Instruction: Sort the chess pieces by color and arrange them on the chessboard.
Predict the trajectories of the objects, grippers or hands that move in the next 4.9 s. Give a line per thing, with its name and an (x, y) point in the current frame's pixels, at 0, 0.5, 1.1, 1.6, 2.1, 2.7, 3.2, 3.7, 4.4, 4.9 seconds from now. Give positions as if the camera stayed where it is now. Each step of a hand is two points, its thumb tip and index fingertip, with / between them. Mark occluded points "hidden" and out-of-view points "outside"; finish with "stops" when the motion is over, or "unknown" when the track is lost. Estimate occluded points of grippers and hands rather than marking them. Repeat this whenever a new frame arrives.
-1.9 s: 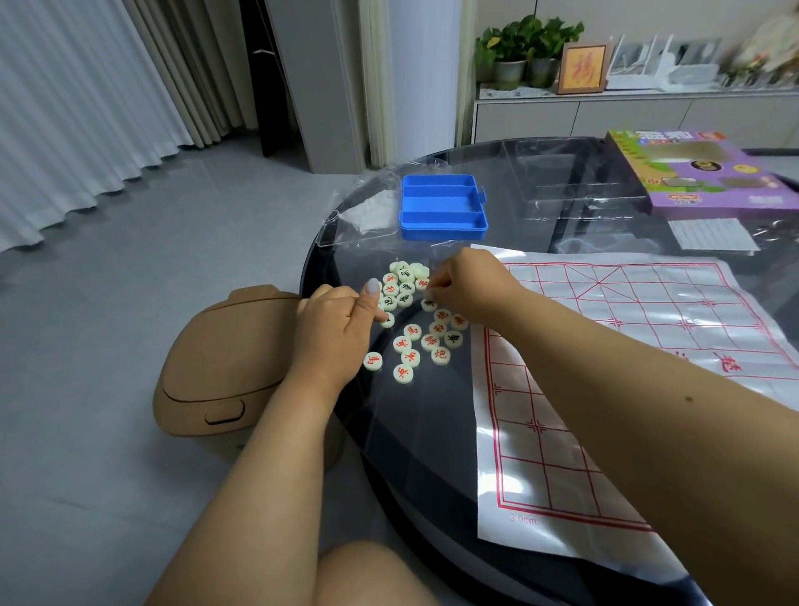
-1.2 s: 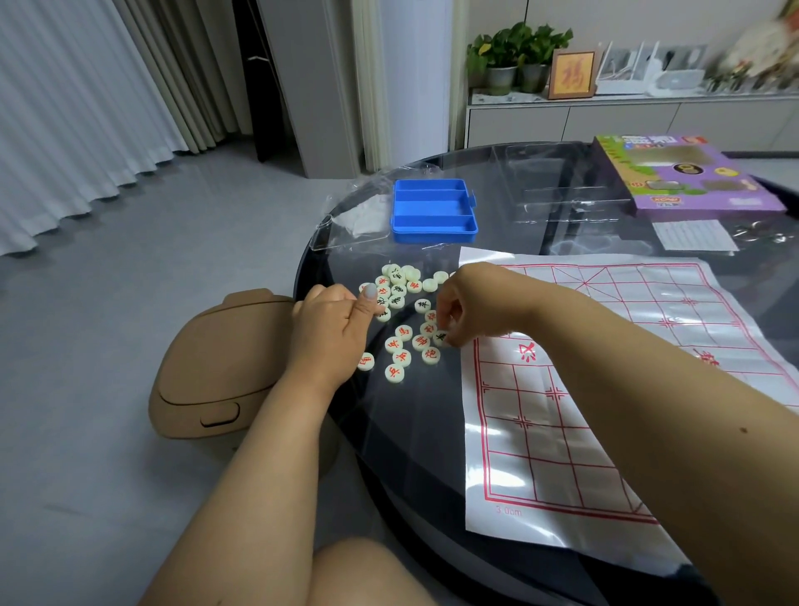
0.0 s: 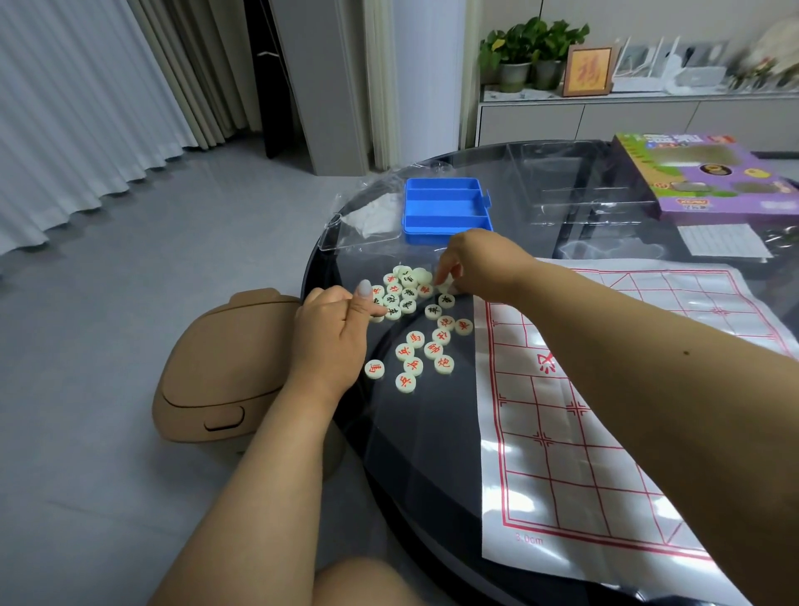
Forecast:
left hand: (361, 279)/(383, 309) (358, 278)/(381, 306) (388, 281)/(372, 289) (375, 286)/(366, 285) (383, 343)/(378, 334) (403, 280)/(364, 277) (380, 288)/(355, 275) (366, 347)/(358, 335) (403, 269)/(374, 261) (399, 280)/(378, 270)
right hand: (456, 280)/(433, 279) (449, 268)/(451, 278) (419, 286)/(431, 276) (420, 283)/(436, 277) (395, 325)/(392, 314) (422, 272)/(407, 266) (424, 271)/(411, 264) (435, 282)/(405, 276) (476, 245)/(450, 240) (474, 273)/(466, 274)

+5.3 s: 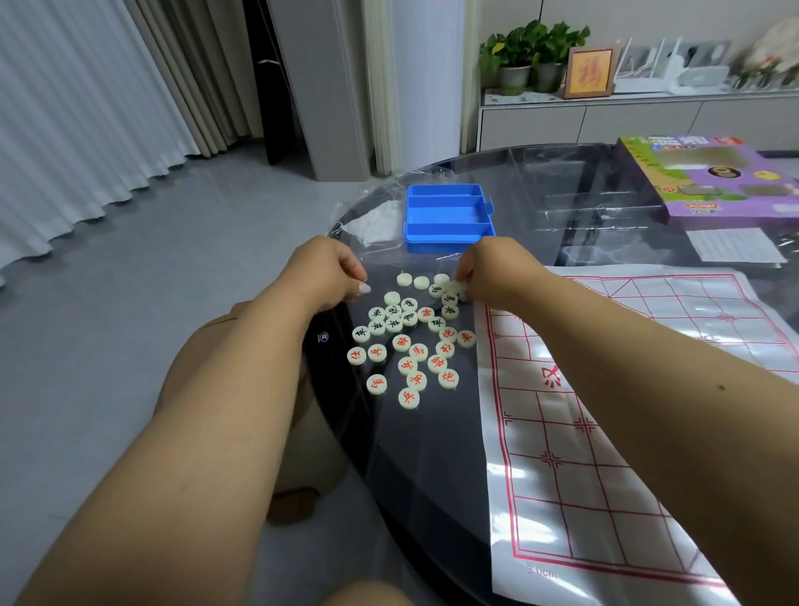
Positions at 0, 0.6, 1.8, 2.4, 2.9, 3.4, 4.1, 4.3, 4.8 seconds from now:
red-character chess piece: (426, 314) (426, 314) (426, 314) (418, 328) stops
left hand: (367, 293)/(362, 283) (347, 392)/(352, 378) (409, 303)/(414, 295) (377, 306)/(423, 311) (361, 392)/(360, 369) (361, 387)/(355, 382) (361, 337)/(366, 336) (372, 295)/(380, 294) (383, 300)/(391, 288)
right hand: (467, 285)/(462, 283) (467, 280)/(453, 272) (455, 301)/(445, 296) (463, 304)/(429, 302) (478, 282)/(437, 275) (474, 284)/(432, 282) (498, 259)/(463, 255) (488, 273)/(454, 270) (462, 279)/(451, 270)

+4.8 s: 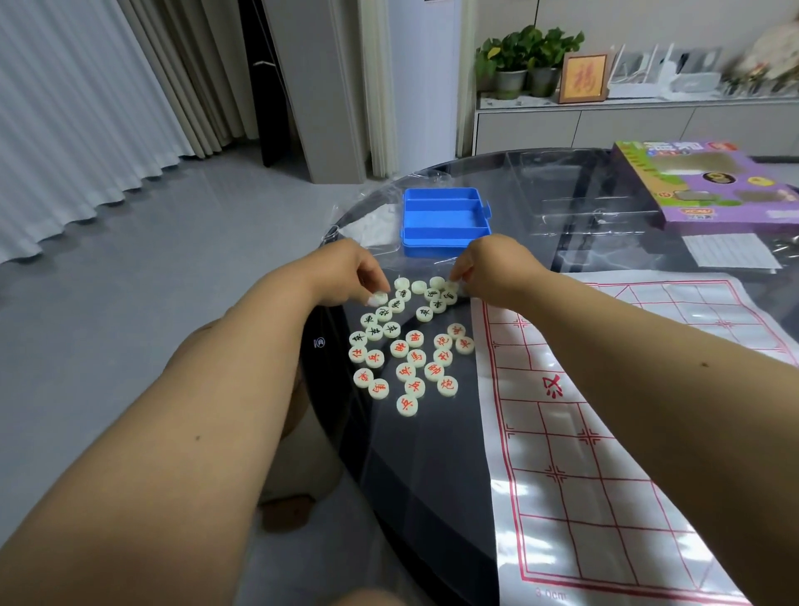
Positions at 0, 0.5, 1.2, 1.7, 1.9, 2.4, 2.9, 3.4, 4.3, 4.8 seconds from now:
red-character chess piece: (378, 389) (378, 389) (378, 389) (378, 389) (378, 389) (378, 389) (378, 389) (378, 389) (378, 389) (395, 395)
red-character chess piece: (433, 371) (433, 371) (433, 371) (433, 371) (433, 371) (433, 371) (433, 371) (433, 371) (433, 371) (488, 387)
left hand: (380, 305)/(388, 293) (377, 283)/(379, 288) (393, 285)/(406, 280) (391, 268)/(374, 283) (404, 266)/(404, 267) (415, 282)/(420, 279) (410, 269)/(405, 278) (393, 265)/(393, 266) (381, 402)/(379, 378) (401, 407)/(398, 387)
right hand: (460, 284)/(448, 275) (458, 273)/(456, 286) (450, 277)/(433, 275) (447, 275)/(441, 277) (454, 270)/(451, 278) (446, 266)/(430, 258) (429, 272)/(433, 270) (445, 259)/(441, 265) (434, 391)/(424, 359) (428, 389)/(424, 355)

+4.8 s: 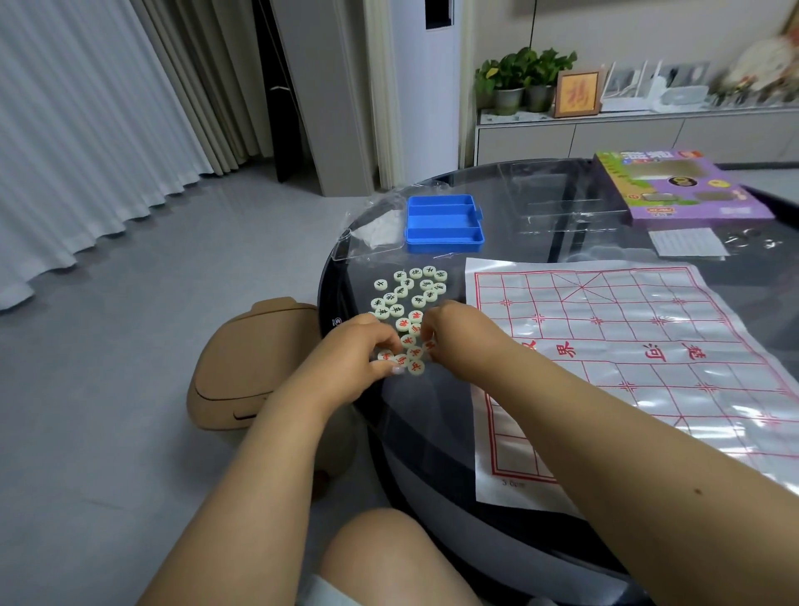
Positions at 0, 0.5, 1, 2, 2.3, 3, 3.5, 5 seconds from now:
red-character chess piece: (399, 361) (389, 350) (553, 390) hidden hidden hidden hidden (572, 407)
red-character chess piece: (416, 366) (416, 366) (416, 366) hidden hidden (414, 362) (414, 363) (576, 439)
red-character chess piece: (475, 352) (526, 363) (588, 376) hidden hidden hidden hidden hidden
red-character chess piece: (385, 356) (374, 350) (536, 385) hidden hidden hidden hidden (549, 405)
left hand: (404, 367)/(402, 352) (395, 352)/(390, 345) (569, 389)/(555, 381) (426, 347)/(392, 343) (411, 356)/(401, 346) (415, 354)/(402, 354) (414, 353)/(401, 356) (408, 341)/(391, 323)
right hand: (427, 354)/(423, 330) (436, 334)/(422, 317) (587, 384)/(568, 370) (446, 320)/(444, 300) (449, 333)/(450, 322) (429, 344)/(429, 323) (434, 334)/(435, 330) (470, 332)/(455, 309)

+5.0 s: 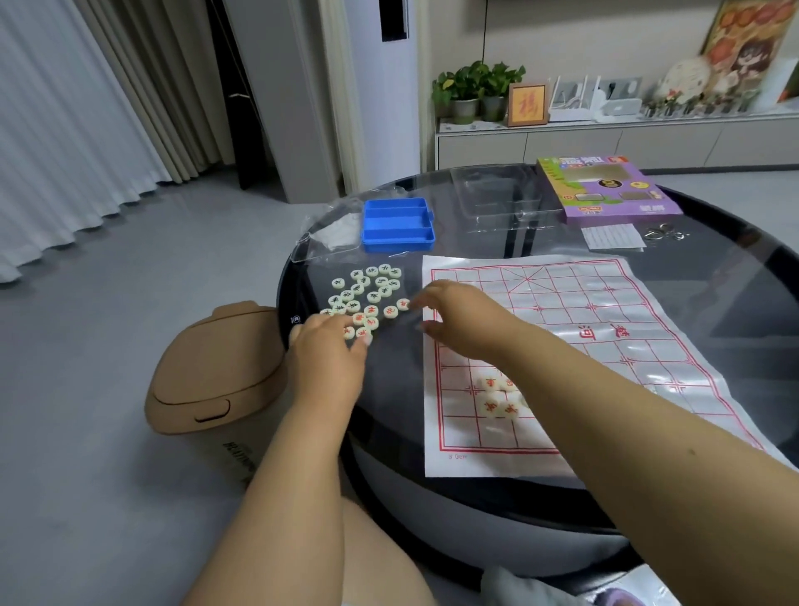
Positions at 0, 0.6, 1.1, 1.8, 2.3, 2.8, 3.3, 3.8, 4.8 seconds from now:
red-character chess piece: (363, 334) (371, 334) (411, 335) (477, 337) (518, 360) hidden hidden hidden (518, 360)
red-character chess piece: (371, 322) (371, 322) (371, 322) (371, 322) (371, 322) (371, 322) (371, 322) (373, 329) (587, 383)
red-character chess piece: (390, 311) (386, 314) (445, 322) (540, 335) (570, 362) hidden hidden hidden (563, 364)
red-character chess piece: (350, 332) (356, 336) (397, 337) (463, 339) hidden hidden hidden hidden (501, 364)
red-character chess piece: (358, 319) (358, 319) (358, 319) (358, 319) (358, 319) (358, 319) (358, 319) (359, 327) (484, 359)
left hand: (362, 332)/(346, 316) (371, 335)/(360, 326) (375, 338)/(367, 333) (490, 338)/(474, 322) (526, 342)/(516, 342) (350, 320)/(339, 308) (348, 330)/(340, 307) (359, 326)/(351, 319) (486, 352)/(478, 338)
right hand: (418, 321)/(405, 301) (387, 316)/(385, 306) (387, 326)/(376, 314) (536, 339)/(523, 332) (577, 359)/(553, 341) (416, 315)/(401, 296) (382, 331)/(366, 308) (362, 330)/(371, 322) (590, 385)/(573, 375)

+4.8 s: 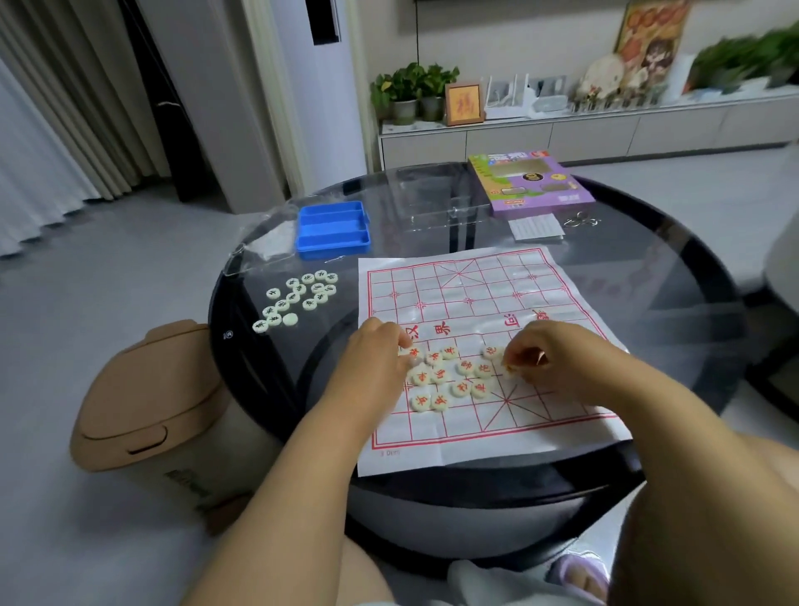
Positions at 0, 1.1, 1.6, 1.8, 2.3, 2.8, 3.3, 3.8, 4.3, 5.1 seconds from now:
red-character chess piece: (512, 367) hidden hidden hidden hidden hidden (517, 387) (517, 387) hidden hidden
black-character chess piece: (260, 326) hidden (261, 322) (262, 321) (259, 323) (266, 319) (404, 287) stops
black-character chess piece: (273, 320) (273, 320) (278, 319) (278, 318) (276, 317) (277, 315) (410, 286) stops
black-character chess piece: (290, 319) (290, 319) (310, 308) (314, 301) (352, 294) (392, 288) (436, 281) stops
left hand: (416, 348)/(409, 335) (267, 326)/(247, 313) (286, 322)/(279, 316) (285, 320)/(279, 314) (284, 320)/(281, 314) (285, 319)/(281, 315) (417, 292)/(413, 283) (350, 289)/(341, 276) (296, 299)/(281, 292) (306, 305)/(297, 306)
right hand: (513, 369)/(498, 361) (298, 329)/(293, 307) (313, 303)/(326, 314) (311, 301)/(325, 298) (300, 304)/(310, 285) (300, 304)/(306, 293) (444, 288)/(442, 283) (423, 274)/(424, 260) (317, 299)/(317, 280) (323, 307)/(321, 297)

